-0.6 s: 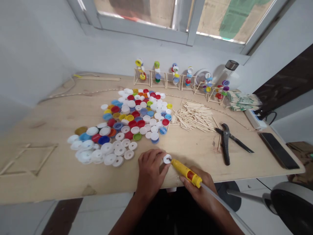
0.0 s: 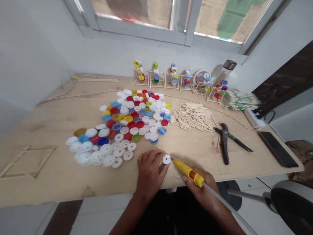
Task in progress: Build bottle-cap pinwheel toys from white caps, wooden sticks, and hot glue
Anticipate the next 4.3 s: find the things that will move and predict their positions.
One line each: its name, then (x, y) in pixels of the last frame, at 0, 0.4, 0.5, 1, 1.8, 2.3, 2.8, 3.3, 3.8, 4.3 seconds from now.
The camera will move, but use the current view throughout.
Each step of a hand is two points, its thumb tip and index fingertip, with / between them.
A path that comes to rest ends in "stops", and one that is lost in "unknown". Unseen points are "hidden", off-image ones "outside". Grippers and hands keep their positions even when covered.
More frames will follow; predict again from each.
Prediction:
yellow hot glue gun: (188, 172) (188, 173) (191, 171) (203, 166) (231, 140) (232, 144) stops
long wooden stick: hidden hidden hidden hidden hidden hidden hidden hidden (200, 134) (178, 157)
right hand: (184, 178)/(191, 183) (184, 178)/(192, 184) (186, 177)/(191, 181) (198, 171)/(193, 168) (236, 145)/(233, 141) (240, 149)/(236, 140) (203, 132)/(202, 133) (203, 131)/(202, 133) (207, 140)/(206, 143) (188, 160)/(186, 162)

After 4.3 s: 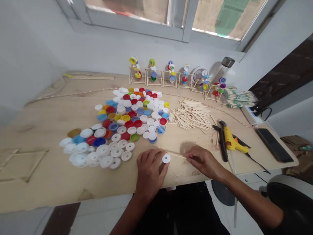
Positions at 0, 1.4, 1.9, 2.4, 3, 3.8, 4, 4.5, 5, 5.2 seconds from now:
short wooden stick: hidden hidden (182, 130) (172, 156) (172, 157) (172, 157) (172, 157) (171, 156) stops
left hand: (165, 161)/(167, 155) (164, 161)/(167, 155) (164, 161)/(167, 154) (165, 162)/(167, 154) (165, 161)/(167, 154) (165, 161)/(167, 155) (165, 161)/(168, 154) (165, 161)/(167, 155) (166, 164)/(165, 157) (163, 168)/(164, 158)
right hand: (188, 158)/(185, 160) (184, 127)/(183, 129) (184, 135)/(183, 137) (173, 157)/(175, 160) (172, 158)/(173, 160) (171, 158)/(172, 159) (171, 158)/(172, 159) (174, 156)/(173, 157) (186, 160)/(184, 161) (180, 167)/(178, 169)

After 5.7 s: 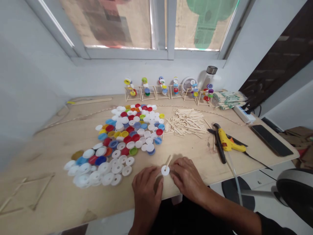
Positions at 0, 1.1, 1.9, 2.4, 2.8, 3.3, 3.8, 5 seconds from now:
short wooden stick: (168, 162) (159, 161) (156, 164) hidden hidden hidden hidden (155, 166)
left hand: (159, 179)/(161, 170) (159, 180)/(163, 175) (159, 181)/(162, 175) (157, 173)/(161, 163) (157, 173)/(163, 165) (156, 174)/(164, 164) (157, 174)/(164, 165) (145, 178)/(148, 167)
right hand: (173, 175)/(169, 174) (172, 167)/(169, 169) (174, 167)/(167, 160) (167, 171)/(164, 161) (163, 169)/(162, 162) (164, 169)/(162, 163) (164, 169)/(162, 163) (199, 157)/(195, 150)

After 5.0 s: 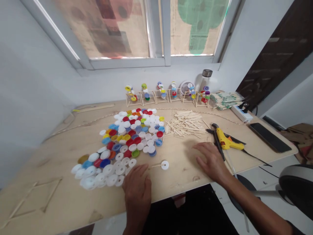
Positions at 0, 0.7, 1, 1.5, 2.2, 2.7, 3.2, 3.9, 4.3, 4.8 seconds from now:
yellow hot glue gun: (225, 140) (223, 139) (223, 138) (239, 127) (190, 168) (185, 170) stops
left hand: (147, 177)/(149, 167) (162, 172)/(164, 161) (164, 170)/(165, 159) (165, 167)/(165, 161) stops
right hand: (198, 155)/(193, 148) (237, 151)/(230, 140) (230, 146)/(225, 137) (233, 133)/(233, 131) (186, 176)/(186, 173) (182, 177)/(184, 180) (182, 176)/(184, 180) (182, 175)/(185, 178) (184, 173)/(187, 176) (183, 174)/(186, 179)

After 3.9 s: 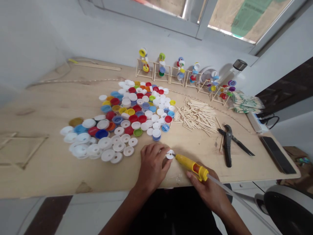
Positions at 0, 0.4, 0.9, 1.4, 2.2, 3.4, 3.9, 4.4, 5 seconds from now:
yellow hot glue gun: (192, 167) (195, 166) (192, 167) (194, 167) (197, 169) (239, 146) (238, 150) stops
right hand: (188, 172)/(189, 176) (191, 171)/(191, 174) (189, 172)/(190, 177) (191, 173)/(192, 177) (193, 175)/(190, 177) (241, 151)/(239, 145) (248, 157)/(247, 148) (194, 132)/(192, 134) (193, 143)/(192, 145)

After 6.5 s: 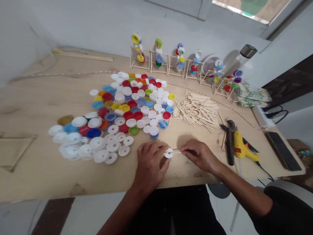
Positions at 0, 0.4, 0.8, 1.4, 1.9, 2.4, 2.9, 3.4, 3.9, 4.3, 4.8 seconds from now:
left hand: (168, 156)/(172, 150) (168, 156)/(171, 150) (168, 156)/(171, 150) (167, 157)/(171, 150) (167, 158)/(171, 152) (167, 159)/(172, 152) (167, 159)/(171, 152) (168, 159)/(171, 153) (164, 160)/(169, 152) (164, 157)/(169, 158) (164, 157)/(169, 159)
right hand: (183, 151)/(180, 153) (183, 152)/(180, 155) (184, 152)/(180, 154) (183, 155)/(181, 154) (177, 164)/(171, 156) (177, 164)/(171, 156) (176, 161)/(172, 157) (182, 170)/(176, 165) (181, 157)/(177, 156) (174, 154)/(173, 156) (173, 154)/(173, 157)

